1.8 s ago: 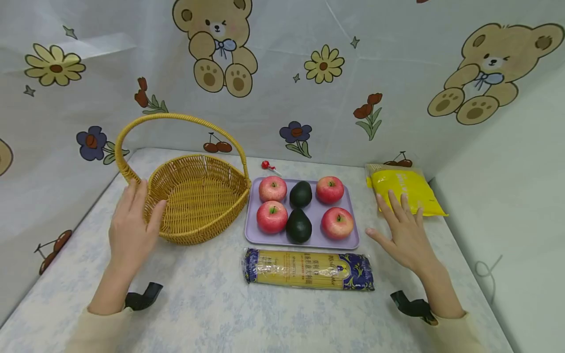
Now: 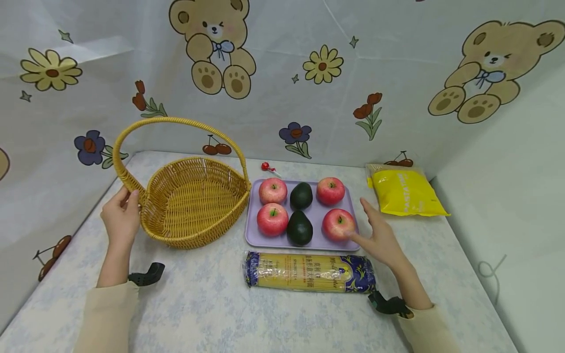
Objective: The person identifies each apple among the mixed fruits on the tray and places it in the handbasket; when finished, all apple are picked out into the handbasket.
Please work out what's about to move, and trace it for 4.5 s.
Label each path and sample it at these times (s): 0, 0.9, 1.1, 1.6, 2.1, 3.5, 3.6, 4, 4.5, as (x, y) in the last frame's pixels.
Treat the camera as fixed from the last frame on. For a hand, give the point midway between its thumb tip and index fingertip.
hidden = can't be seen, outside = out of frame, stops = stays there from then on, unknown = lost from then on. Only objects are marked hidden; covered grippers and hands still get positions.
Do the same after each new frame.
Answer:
red apple: (338, 226) (338, 226) (338, 226) (338, 226) (339, 226) (338, 225) (338, 225) (343, 216) (301, 197)
right hand: (358, 216) (349, 221) (348, 221) (346, 224) (345, 224) (344, 223) (344, 223) (350, 215) (307, 196)

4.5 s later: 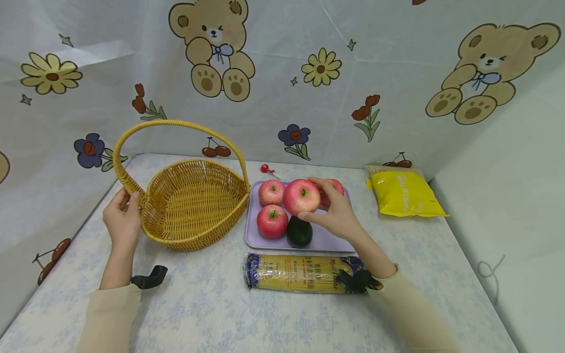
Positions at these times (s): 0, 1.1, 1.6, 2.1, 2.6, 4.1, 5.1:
red apple: (301, 198) (186, 192) stops
right hand: (306, 197) (189, 191) (189, 194) (192, 195) (195, 193) (273, 198) (346, 173)

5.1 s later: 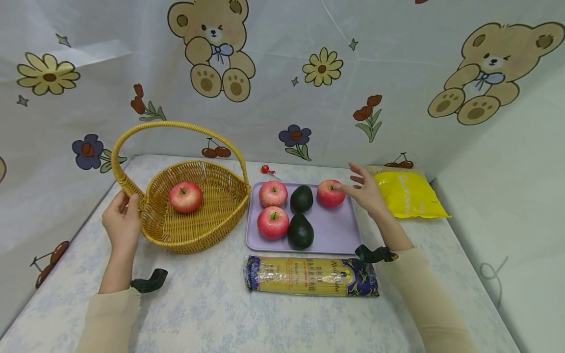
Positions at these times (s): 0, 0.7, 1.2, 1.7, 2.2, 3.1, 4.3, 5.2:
red apple: (330, 194) (330, 194) (330, 194) (330, 194) (331, 194) (331, 194) (315, 181) (204, 197)
right hand: (347, 174) (348, 178) (345, 181) (340, 184) (337, 186) (336, 188) (323, 175) (206, 193)

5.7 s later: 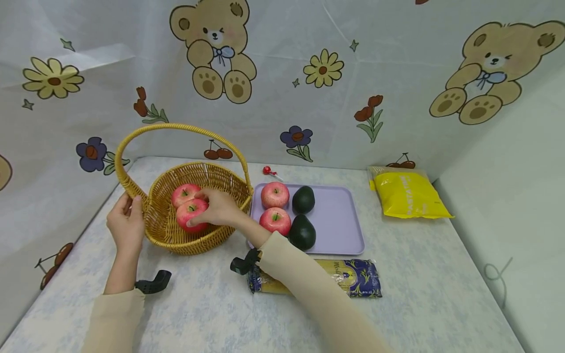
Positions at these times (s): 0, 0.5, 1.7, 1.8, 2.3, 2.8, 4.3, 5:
right hand: (193, 210) (189, 209) (187, 210) (187, 209) (186, 209) (248, 210) (284, 210) (279, 216)

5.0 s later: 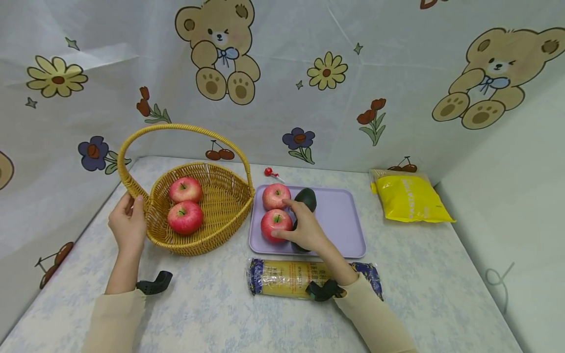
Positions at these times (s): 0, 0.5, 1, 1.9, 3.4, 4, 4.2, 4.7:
red apple: (275, 227) (276, 226) (276, 226) (274, 227) (214, 192) (212, 186) stops
right hand: (281, 217) (279, 222) (278, 225) (277, 224) (215, 189) stops

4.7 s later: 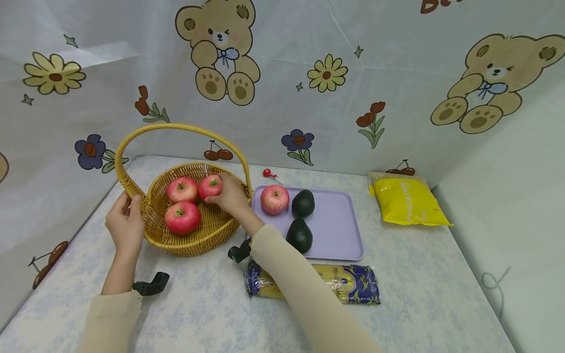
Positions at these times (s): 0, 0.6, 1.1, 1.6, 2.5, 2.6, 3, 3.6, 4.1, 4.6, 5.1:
right hand: (214, 186) (219, 186) (211, 189) (224, 204) (282, 188) (284, 185) (285, 183) (284, 188) (281, 192) (278, 195) (277, 196)

